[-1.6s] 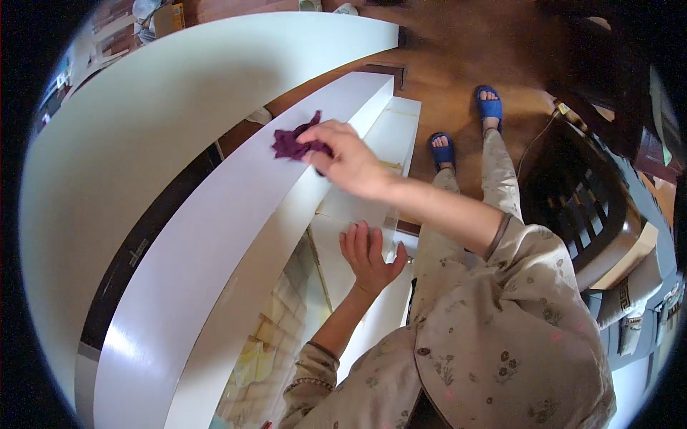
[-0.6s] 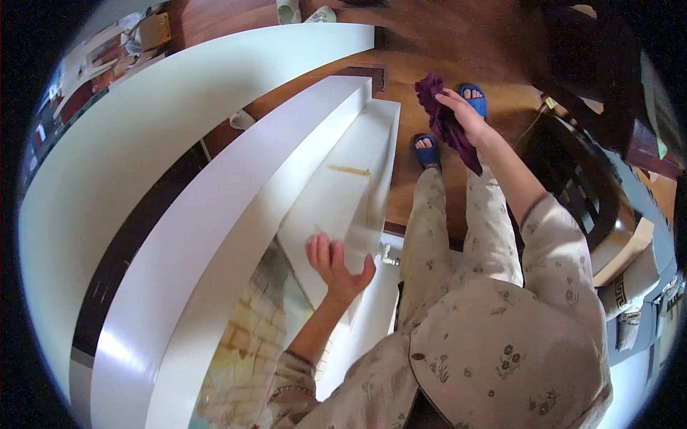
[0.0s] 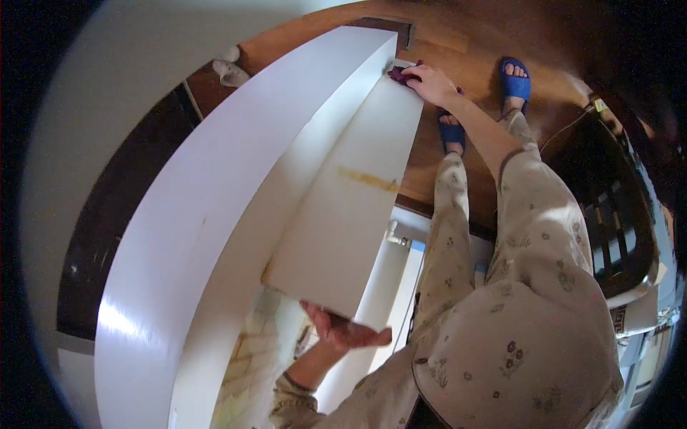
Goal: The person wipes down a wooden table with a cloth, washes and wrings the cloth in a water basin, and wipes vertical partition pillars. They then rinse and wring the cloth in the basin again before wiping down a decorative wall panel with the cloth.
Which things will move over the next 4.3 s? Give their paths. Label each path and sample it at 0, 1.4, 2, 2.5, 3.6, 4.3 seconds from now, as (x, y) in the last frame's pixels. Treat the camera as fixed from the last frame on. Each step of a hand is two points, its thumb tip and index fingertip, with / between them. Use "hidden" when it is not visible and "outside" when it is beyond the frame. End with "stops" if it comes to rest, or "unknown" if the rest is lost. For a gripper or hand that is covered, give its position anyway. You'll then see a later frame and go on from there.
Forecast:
purple cloth: (405, 75) (444, 225) (379, 193) (378, 116) (474, 369) (613, 413)
left hand: (392, 330)/(321, 308) (371, 313)/(304, 282) (384, 318)/(319, 292) (388, 315)/(324, 291) (373, 272)/(316, 255) (461, 234)/(451, 181)
right hand: (409, 82)/(403, 72) (442, 224)/(429, 194) (410, 223)/(378, 214) (392, 134)/(384, 120) (503, 382)/(487, 353) unknown

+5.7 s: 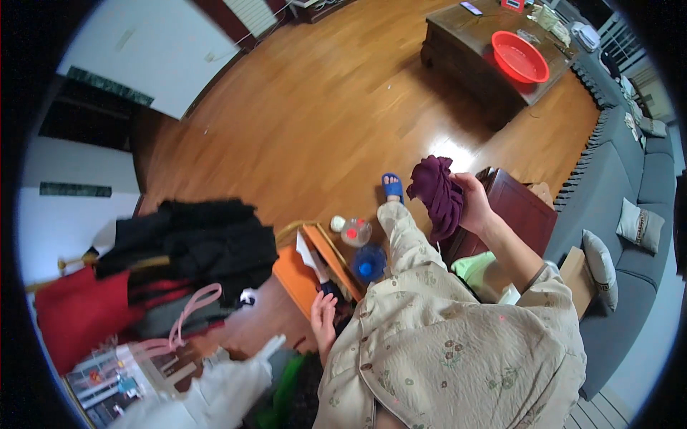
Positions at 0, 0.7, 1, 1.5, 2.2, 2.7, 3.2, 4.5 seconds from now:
purple cloth: (437, 194) (359, 54) (380, 24) (483, 23) (520, 48) (506, 64) (507, 58) (501, 60)
left hand: (327, 304)/(322, 292) (365, 59)/(362, 57) (374, 28)/(377, 30) (452, 8)/(454, 16) (497, 37)/(497, 37) (500, 52)/(493, 54) (505, 54)/(503, 62) (503, 52)/(503, 52)
right hand: (457, 173)/(439, 174) (374, 49)/(366, 40) (416, 9)/(407, 11) (526, 31)/(520, 28) (518, 50)/(520, 51) (505, 70)/(511, 68) (509, 41)/(512, 46) (495, 64)/(503, 66)

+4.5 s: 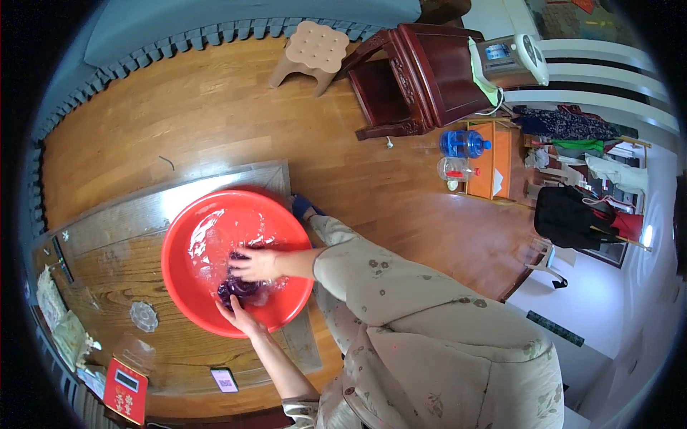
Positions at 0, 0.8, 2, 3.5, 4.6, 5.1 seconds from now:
purple cloth: (238, 283) (245, 305) (247, 298) (253, 316) (261, 320) (239, 319)
left hand: (230, 298)/(218, 297) (224, 309)/(229, 293) (241, 302)/(242, 301) (230, 308)/(231, 293) (260, 301)/(262, 295) (223, 313)/(222, 303)
right hand: (257, 277)/(239, 269) (232, 289)/(234, 283) (237, 271)/(240, 272) (237, 306)/(238, 303) (274, 340)/(268, 340) (238, 304)/(240, 301)

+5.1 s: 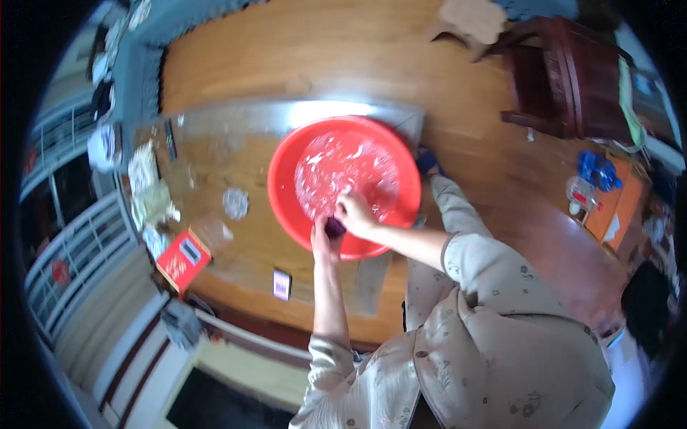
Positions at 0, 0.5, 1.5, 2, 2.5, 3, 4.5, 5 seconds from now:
purple cloth: (335, 226) (484, 304) hidden hidden hidden hidden hidden hidden
left hand: (323, 215)/(327, 207) (467, 307)/(482, 259) unknown
right hand: (341, 212)/(345, 211) (491, 323)/(503, 294) unknown

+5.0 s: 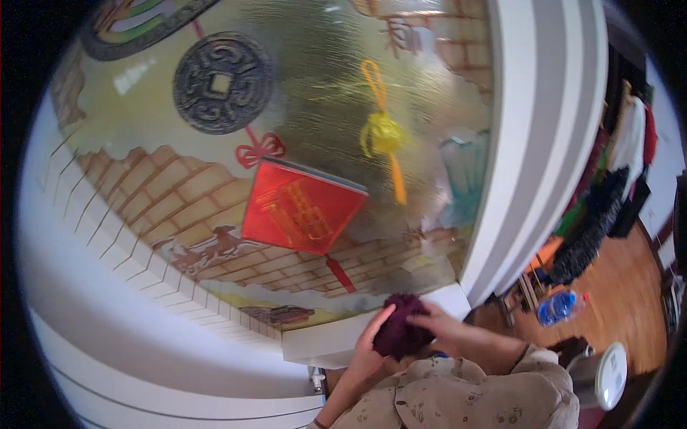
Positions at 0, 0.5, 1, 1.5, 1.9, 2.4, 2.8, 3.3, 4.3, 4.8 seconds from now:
purple cloth: (404, 326) (446, 196) (388, 190) (302, 184) (301, 186) (378, 212) (296, 187) (250, 216) (333, 320) (304, 264)
left hand: (398, 340)/(393, 310) (358, 359)/(355, 343) (370, 331)/(367, 319) (345, 357)/(341, 346) (332, 366)/(329, 355) (338, 366)/(334, 356) (338, 372)/(335, 363) (324, 381)/(320, 373) (285, 340)/(307, 317) (289, 371)/(302, 325)
right hand: (407, 318)/(400, 308) (423, 219)/(426, 206) outside (310, 201)/(313, 188) (311, 212)/(308, 207) (382, 227)/(371, 221) (322, 211)/(307, 197) (264, 237)/(252, 233) (337, 298)/(322, 290) (318, 278)/(287, 246)

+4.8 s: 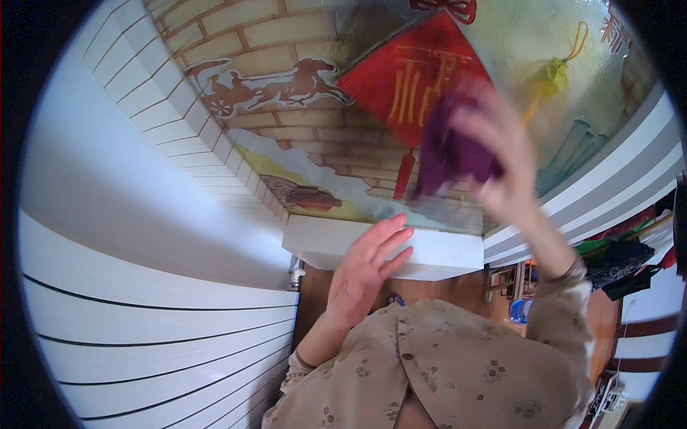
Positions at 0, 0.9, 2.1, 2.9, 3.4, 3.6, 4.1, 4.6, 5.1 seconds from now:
purple cloth: (455, 147) (398, 141) (453, 158) (446, 205) (542, 182) (487, 226) (525, 167) (458, 178) (403, 222)
left hand: (359, 279)/(384, 218) (323, 273)/(325, 264) (322, 275)/(322, 267) (363, 263)/(364, 257) (367, 262)/(367, 256) (372, 262)/(373, 256) (367, 289)/(365, 280) (348, 317)/(344, 311) (339, 322)/(335, 317)
right hand: (455, 172)/(453, 116) (399, 151)/(378, 138) (451, 171)/(442, 157) (448, 220)/(439, 211) (531, 194)/(533, 186) (480, 237)/(478, 234) (512, 184)/(511, 175) (462, 193)/(455, 186) (415, 232)/(405, 229)

